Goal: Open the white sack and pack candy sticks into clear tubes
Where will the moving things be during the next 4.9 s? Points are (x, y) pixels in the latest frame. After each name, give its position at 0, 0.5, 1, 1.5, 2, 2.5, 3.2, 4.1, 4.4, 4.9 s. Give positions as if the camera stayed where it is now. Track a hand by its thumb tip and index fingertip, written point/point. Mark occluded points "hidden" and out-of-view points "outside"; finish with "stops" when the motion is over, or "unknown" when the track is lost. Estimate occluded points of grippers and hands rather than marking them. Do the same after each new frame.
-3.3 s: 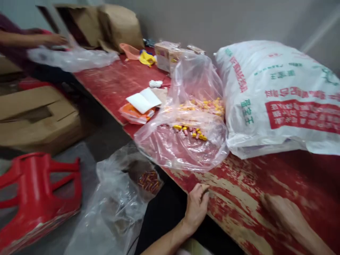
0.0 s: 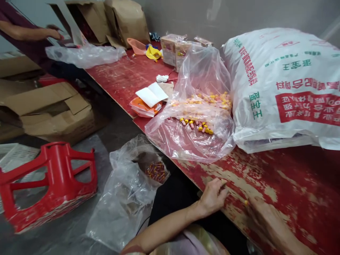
yellow-capped pink candy stick: (242, 201) (208, 184) hidden hidden hidden hidden hidden hidden hidden hidden
clear plastic tube: hidden hidden hidden (254, 165) (227, 170) (230, 189) (235, 202) hidden hidden hidden
yellow-capped pink candy stick: hidden hidden hidden hidden (215, 159) (224, 183) (229, 196) hidden hidden hidden
clear plastic tube: hidden hidden hidden hidden hidden hidden hidden hidden (254, 176) (245, 175)
left hand: (226, 192)/(231, 190) (213, 186)/(214, 183) (157, 167)/(157, 163) (192, 124)/(194, 122) (217, 158)/(211, 159) (222, 181)/(229, 187) (225, 187)/(230, 190) (178, 131)/(180, 132) (184, 119)/(180, 119) (182, 122)/(182, 123)

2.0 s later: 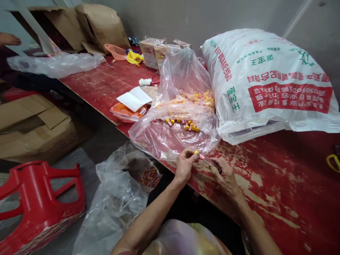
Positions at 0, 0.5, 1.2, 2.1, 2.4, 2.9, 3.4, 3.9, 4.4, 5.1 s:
clear plastic tube: (212, 164) (217, 181) (223, 193) hidden hidden hidden hidden hidden hidden hidden
yellow-capped pink candy stick: (199, 154) (210, 176) (218, 189) hidden hidden hidden hidden hidden hidden hidden
yellow-capped pink candy stick: hidden hidden hidden hidden hidden hidden hidden (213, 172) (197, 175) (175, 179)
clear plastic tube: hidden hidden hidden hidden (239, 165) (231, 166) (226, 164) (219, 176) (203, 178) (181, 181)
left hand: (200, 153)/(196, 156) (207, 175)/(215, 179) (212, 181)/(217, 182) (162, 133)/(165, 134) (168, 120)/(165, 120) (167, 123)/(168, 124) unknown
right hand: (212, 166)/(210, 160) (214, 181)/(209, 177) (219, 190)/(218, 193) (236, 138)/(238, 136) (232, 163)/(235, 162) (225, 165)/(225, 160) (222, 164)/(221, 157) (215, 176)/(211, 170) (225, 192)/(226, 196) (229, 159)/(224, 154)

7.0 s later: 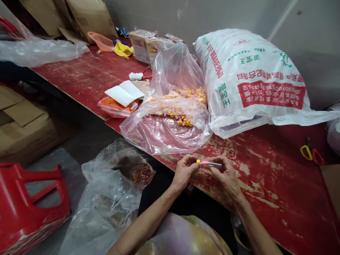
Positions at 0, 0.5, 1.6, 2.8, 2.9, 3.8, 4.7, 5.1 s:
yellow-capped pink candy stick: (202, 162) (213, 177) (149, 175) hidden hidden hidden hidden hidden
clear plastic tube: (214, 164) (218, 180) (155, 176) hidden hidden hidden hidden hidden
left hand: (200, 164)/(199, 160) (211, 176)/(217, 177) (152, 173)/(150, 170) (169, 116)/(169, 117) (168, 116)/(169, 116) (169, 120)/(169, 117) (180, 127)/(179, 130) (181, 129)/(179, 132)
right hand: (212, 167)/(212, 161) (215, 178)/(211, 176) (224, 144)/(219, 139) (225, 148)/(228, 146) stops

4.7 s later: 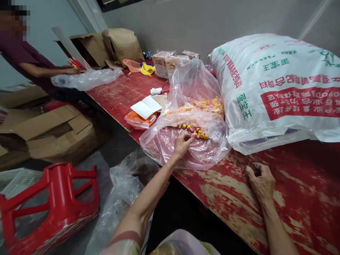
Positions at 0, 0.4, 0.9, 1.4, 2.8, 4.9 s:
yellow-capped pink candy stick: (188, 137) (190, 142) (193, 149) (200, 153) (211, 166) (182, 199)
clear plastic tube: (256, 169) (256, 170) (258, 169) (260, 170) (248, 173) hidden
left hand: (195, 139)/(193, 142) (195, 142)/(193, 145) (194, 147)/(196, 145) (196, 151)/(201, 153) (212, 168)/(212, 163) (179, 197)/(187, 191)
right hand: (249, 167)/(252, 164) (249, 167)/(252, 164) (249, 168)/(255, 161) (250, 168)/(257, 162) (248, 175)/(253, 171) unknown

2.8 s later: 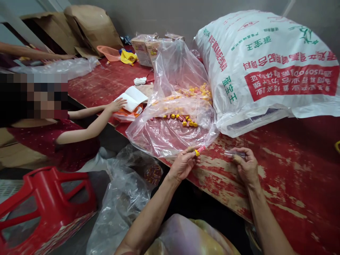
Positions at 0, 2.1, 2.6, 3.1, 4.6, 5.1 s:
yellow-capped pink candy stick: (199, 151) (173, 184) hidden hidden hidden hidden
clear plastic tube: (234, 154) hidden hidden (231, 171) (227, 173) (229, 177)
left hand: (199, 152)/(200, 148) (169, 183)/(178, 177) unknown

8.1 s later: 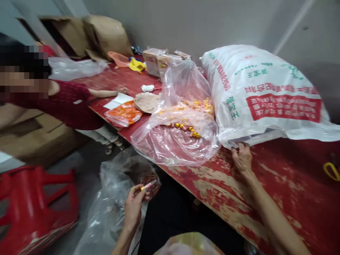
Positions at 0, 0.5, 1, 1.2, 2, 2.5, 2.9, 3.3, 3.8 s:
yellow-capped pink candy stick: hidden hidden hidden (200, 149) (219, 179) (237, 195) (234, 193) (213, 183) (142, 190)
clear plastic tube: hidden hidden (232, 164) (228, 169) (225, 183) (243, 200) (231, 194) (218, 187) (146, 189)
left hand: (147, 187)/(143, 186) (167, 143)/(170, 141) (183, 131)/(182, 131) (199, 149)/(196, 150) (217, 179)/(221, 179) (226, 191)/(229, 198) (217, 181)/(221, 177) (212, 182)/(214, 179) (146, 189)/(141, 186)
right hand: (232, 147)/(232, 143) (235, 150)/(237, 147) (236, 169)/(232, 162) (229, 172)/(225, 165) (224, 186)/(221, 178) (238, 197)/(237, 197) (236, 195)/(235, 197) (217, 190)/(213, 189) (234, 141)/(237, 140)

